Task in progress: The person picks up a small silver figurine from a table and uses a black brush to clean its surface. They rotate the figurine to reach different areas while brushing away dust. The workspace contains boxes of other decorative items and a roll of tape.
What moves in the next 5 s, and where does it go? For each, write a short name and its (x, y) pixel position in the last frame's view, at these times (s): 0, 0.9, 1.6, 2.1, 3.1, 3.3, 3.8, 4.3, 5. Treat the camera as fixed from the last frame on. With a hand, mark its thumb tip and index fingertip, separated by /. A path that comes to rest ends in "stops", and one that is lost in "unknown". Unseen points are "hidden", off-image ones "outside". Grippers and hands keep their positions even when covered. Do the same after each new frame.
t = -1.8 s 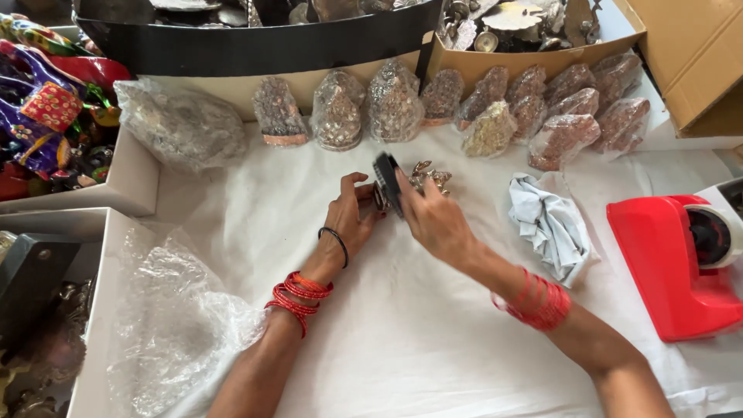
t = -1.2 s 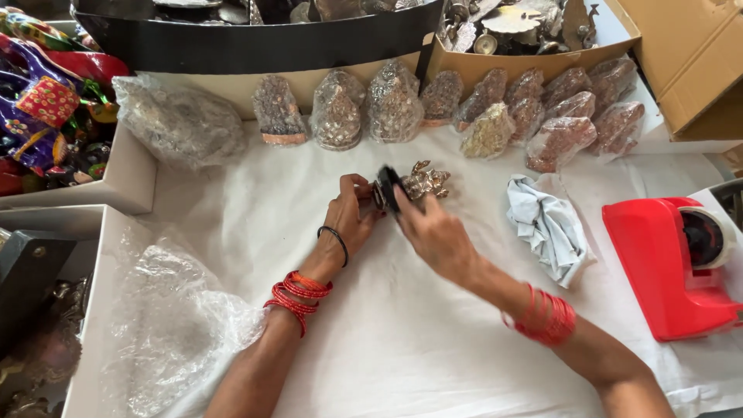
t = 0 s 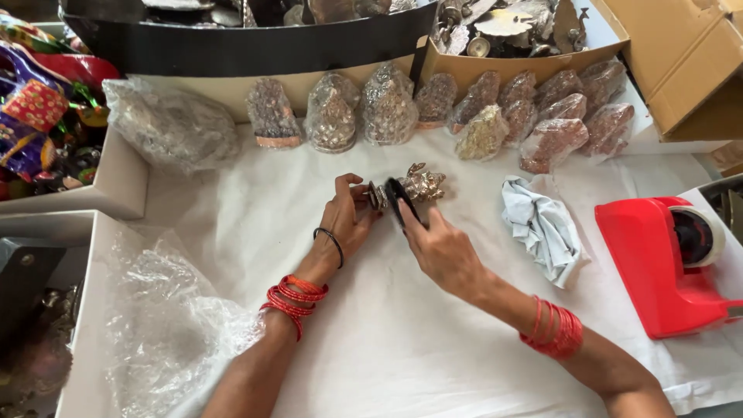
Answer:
small silver figurine: (409, 188) (396, 190) (406, 191) (406, 197) (403, 193) (404, 194) (407, 199) (410, 199) (403, 204)
black brush: (401, 204) (398, 163) (423, 161) (415, 172) (437, 198) (424, 167) (431, 172) (441, 181) (432, 169)
left hand: (374, 210)/(357, 181) (378, 216)/(371, 177) (376, 217)/(371, 180) (373, 218)/(370, 179) (385, 220)/(370, 192) (386, 222)/(371, 193) (388, 225)/(374, 195) (388, 226)/(374, 197) (382, 228)/(367, 200)
right hand: (407, 234)/(402, 200) (409, 177)/(397, 150) (434, 177)/(426, 151) (430, 189)/(419, 162) (454, 225)/(434, 190) (437, 187)/(425, 158) (445, 195)/(435, 164) (456, 204)/(444, 173) (441, 187)/(437, 158)

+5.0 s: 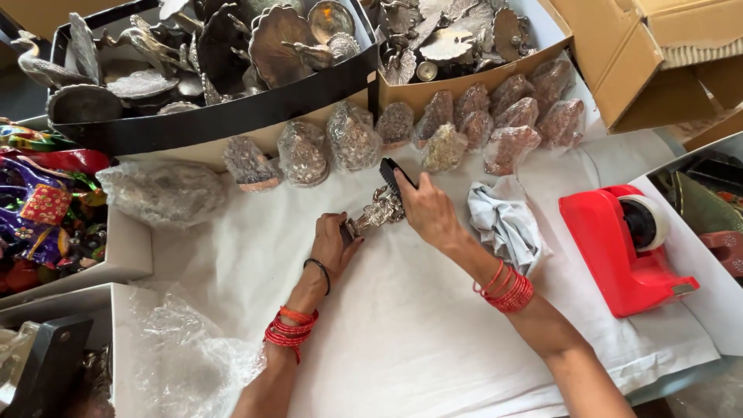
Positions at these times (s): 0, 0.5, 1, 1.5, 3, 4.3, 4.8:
black brush: (396, 180) (397, 193) (412, 223) (405, 206) (390, 204) (379, 193) (398, 208)
right hand: (406, 195)/(398, 170) (411, 214)/(400, 186) (427, 245)/(415, 216) (419, 231)/(411, 203) (413, 228)/(394, 199) (393, 214)/(379, 188) (413, 229)/(398, 204)

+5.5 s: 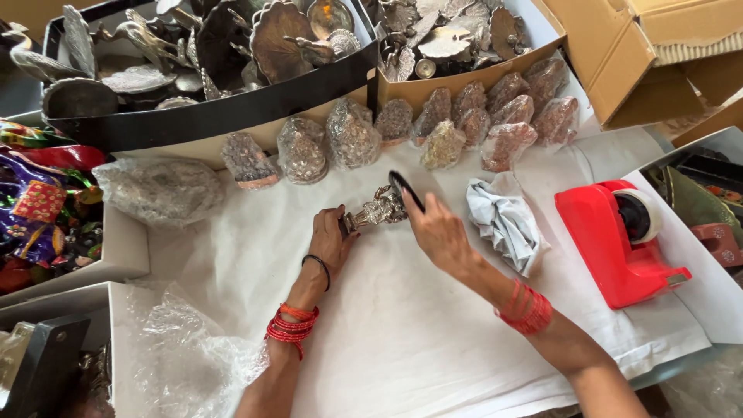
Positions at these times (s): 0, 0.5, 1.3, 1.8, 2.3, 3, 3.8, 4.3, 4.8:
black brush: (405, 194) (416, 211) (401, 182) (410, 201) (404, 213) (404, 207) (375, 185) (373, 209) (375, 236)
right hand: (418, 213)/(406, 189) (422, 237)/(419, 207) (408, 198)/(404, 174) (417, 228)/(413, 200) (411, 237)/(405, 210) (416, 230)/(405, 204) (392, 205)/(376, 179) (389, 233)/(375, 208) (381, 261)/(372, 233)

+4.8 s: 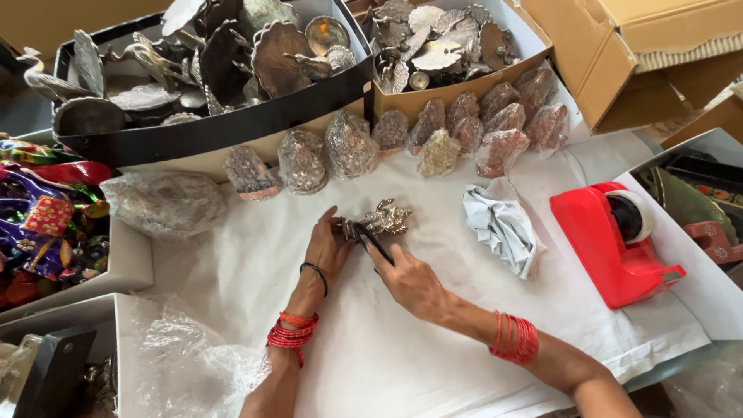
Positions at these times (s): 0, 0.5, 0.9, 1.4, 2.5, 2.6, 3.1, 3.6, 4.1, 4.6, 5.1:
small silver figurine: (377, 222) (377, 220) (381, 215) (393, 235) (386, 218) (385, 221) (386, 219) (386, 218) (385, 217) stops
black brush: (373, 244) (361, 240) (351, 211) (368, 232) (355, 216) (365, 233) (354, 214) (353, 212) (358, 218) (378, 239) (379, 243)
left hand: (353, 242)/(336, 209) (349, 244)/(333, 207) (350, 245)/(333, 218) (365, 258)/(352, 229) (360, 252)/(351, 231) (360, 250)/(351, 231) (361, 250)/(351, 231) (361, 249)/(351, 229) stops
right hand: (379, 269)/(370, 241) (365, 267)/(361, 233) (357, 236)/(355, 206) (379, 259)/(371, 228) (363, 242)/(356, 215) (375, 260)/(365, 232) (366, 242)/(358, 214) (363, 239)/(356, 210) (372, 240)/(361, 213) (397, 259)/(381, 236) (385, 265)/(379, 240)

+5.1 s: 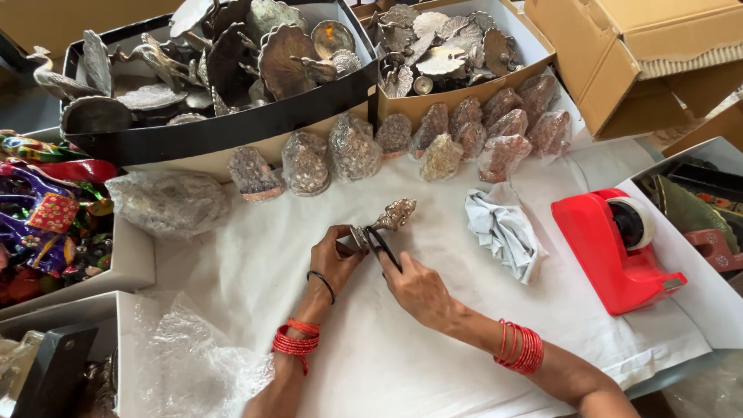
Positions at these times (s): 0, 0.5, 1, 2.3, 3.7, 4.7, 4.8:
black brush: (382, 248) (372, 236) (358, 216) (363, 222) (358, 232) (354, 214) (363, 235)
left hand: (364, 250)/(351, 231) (361, 248)/(345, 226) (342, 234)/(338, 222) (350, 247)/(341, 224) (342, 244)/(340, 223) (351, 239)/(343, 223) (352, 238)/(343, 223)
right hand: (388, 270)/(382, 245) (379, 262)/(376, 236) (365, 243)/(362, 220) (368, 247)/(366, 224) (367, 258)/(362, 233) (363, 241)/(359, 216) (372, 261)/(367, 235)

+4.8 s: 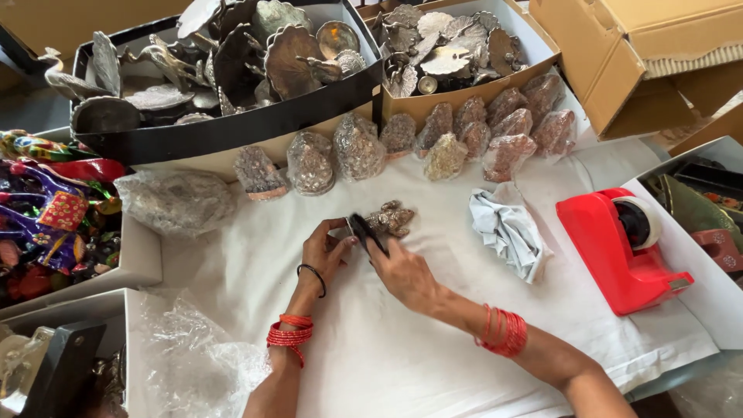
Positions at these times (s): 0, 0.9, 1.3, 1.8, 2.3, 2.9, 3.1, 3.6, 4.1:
small silver figurine: (383, 222) (381, 212) (379, 219) (381, 226) (374, 216) (372, 211) (372, 205) (375, 209) (378, 216)
black brush: (366, 236) (350, 207) (363, 220) (370, 236) (352, 218) (351, 213) (342, 201) (339, 205) (346, 218)
left hand: (354, 239)/(345, 224) (351, 236)/(337, 215) (353, 241)/(345, 216) (350, 240)/(338, 214) (331, 226)/(329, 219) (343, 239)/(333, 218) (342, 240)/(333, 218) (342, 245)/(334, 221) (344, 245)/(338, 223)
right hand: (374, 262)/(370, 236) (359, 232)/(355, 209) (370, 246)/(367, 222) (378, 262)/(373, 236) (361, 244)/(357, 220) (358, 238)/(354, 216) (351, 218)/(348, 204) (342, 222)/(342, 209) (357, 241)/(350, 218)

